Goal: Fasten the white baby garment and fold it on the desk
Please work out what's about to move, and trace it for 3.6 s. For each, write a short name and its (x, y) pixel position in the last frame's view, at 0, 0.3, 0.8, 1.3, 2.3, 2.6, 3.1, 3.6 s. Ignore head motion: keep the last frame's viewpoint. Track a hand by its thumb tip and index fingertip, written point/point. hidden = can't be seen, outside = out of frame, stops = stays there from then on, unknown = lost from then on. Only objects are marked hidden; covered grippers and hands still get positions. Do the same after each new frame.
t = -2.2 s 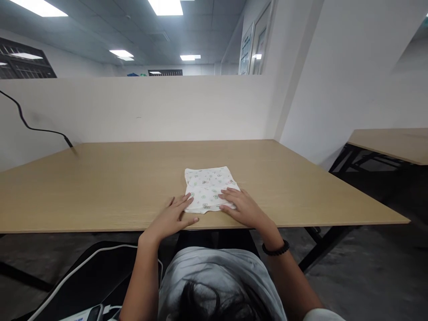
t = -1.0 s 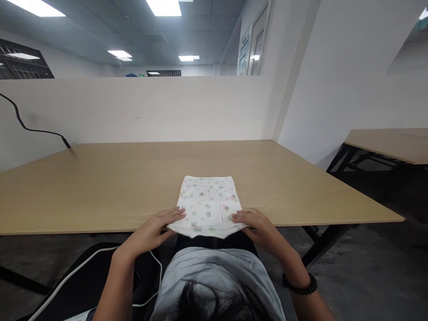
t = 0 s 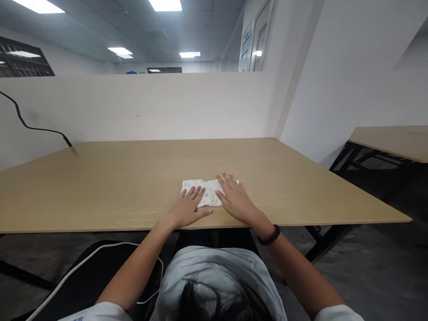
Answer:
left hand: (211, 211)/(207, 190) (188, 201)/(181, 192) (184, 198)/(181, 202) (181, 199)/(173, 193) (194, 205)/(189, 193) (199, 204)/(192, 190) (201, 195)/(195, 186) (176, 192)/(175, 188)
right hand: (218, 192)/(218, 178) (220, 197)/(221, 185) (191, 222)/(188, 213) (197, 224)/(187, 209) (213, 206)/(219, 189) (213, 204)/(216, 187) (212, 193)/(220, 183) (230, 188)/(235, 190)

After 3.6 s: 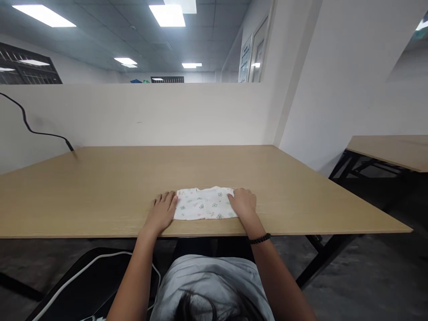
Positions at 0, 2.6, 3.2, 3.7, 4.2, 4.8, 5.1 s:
white patterned baby shirt: (205, 203) (205, 203) (205, 203) (205, 203) (206, 202) (208, 228) (220, 312)
left hand: (175, 198)/(174, 194) (177, 200)/(175, 197) (176, 200)/(175, 197) (180, 205)/(181, 198) (187, 204)/(187, 200) (190, 247)/(205, 226) unknown

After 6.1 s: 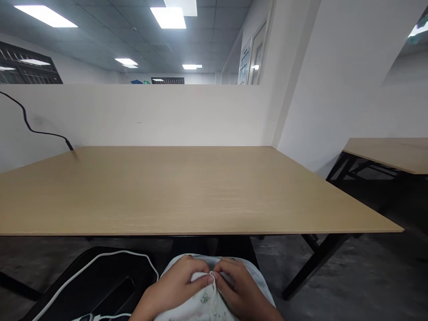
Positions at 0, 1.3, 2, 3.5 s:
white patterned baby shirt: (203, 301) (198, 304) (200, 303) (207, 292)
right hand: (214, 276)/(215, 283) (212, 293)/(219, 297) (212, 293)/(218, 294) (225, 277)/(220, 278)

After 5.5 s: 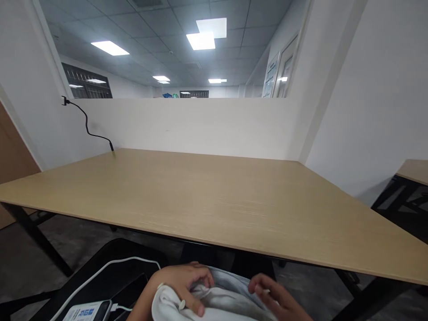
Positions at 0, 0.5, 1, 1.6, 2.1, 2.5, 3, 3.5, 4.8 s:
white patterned baby shirt: (204, 305) (206, 299) (239, 294) (234, 239) (223, 222) (222, 222) (221, 208) stops
left hand: outside/(211, 295) (194, 279)/(199, 279) (169, 259)/(178, 253) (193, 197)/(179, 208) (203, 185)/(196, 185) (189, 195)/(185, 193) (200, 177)/(198, 174) (218, 197)/(211, 197) (205, 192)/(205, 192)

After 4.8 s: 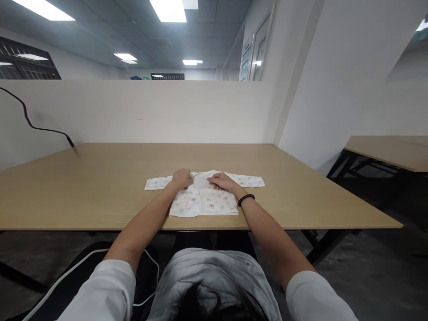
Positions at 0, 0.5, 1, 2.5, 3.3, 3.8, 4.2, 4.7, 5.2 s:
left hand: (189, 182)/(189, 182) (195, 170)/(195, 173) (199, 185)/(195, 183) (198, 181)/(200, 181) (199, 179)/(198, 182) (203, 178)/(203, 181) stops
right hand: (206, 180)/(213, 184) (207, 189)/(211, 190) (212, 180)/(218, 182) (203, 183)/(207, 181) (208, 177)/(209, 180) (207, 178)/(207, 179) (206, 180)/(206, 178) (205, 181)/(205, 181) (207, 181)/(208, 183)

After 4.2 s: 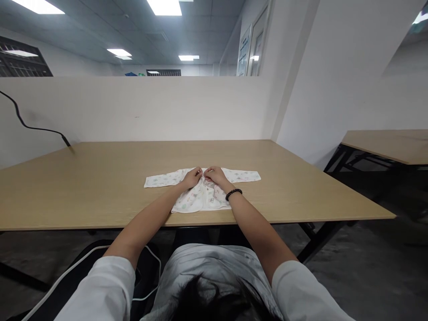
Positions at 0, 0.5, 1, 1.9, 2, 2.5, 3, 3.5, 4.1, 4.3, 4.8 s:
left hand: (201, 174)/(202, 177) (201, 173)/(201, 178) (201, 175)/(201, 178) (200, 178)/(202, 180) (200, 179)/(203, 179) (200, 179)/(203, 178) (200, 183)/(199, 186) (200, 182)/(203, 182) (203, 182)/(202, 183) stops
right hand: (205, 177)/(205, 175) (204, 178)/(204, 177) (206, 178)/(207, 180) (208, 178)/(204, 178) (209, 178)/(204, 178) (211, 177)/(206, 177) (203, 185)/(209, 184) (207, 180)/(207, 181) (208, 178)/(212, 180) (207, 179)/(209, 182) (206, 182)/(206, 183)

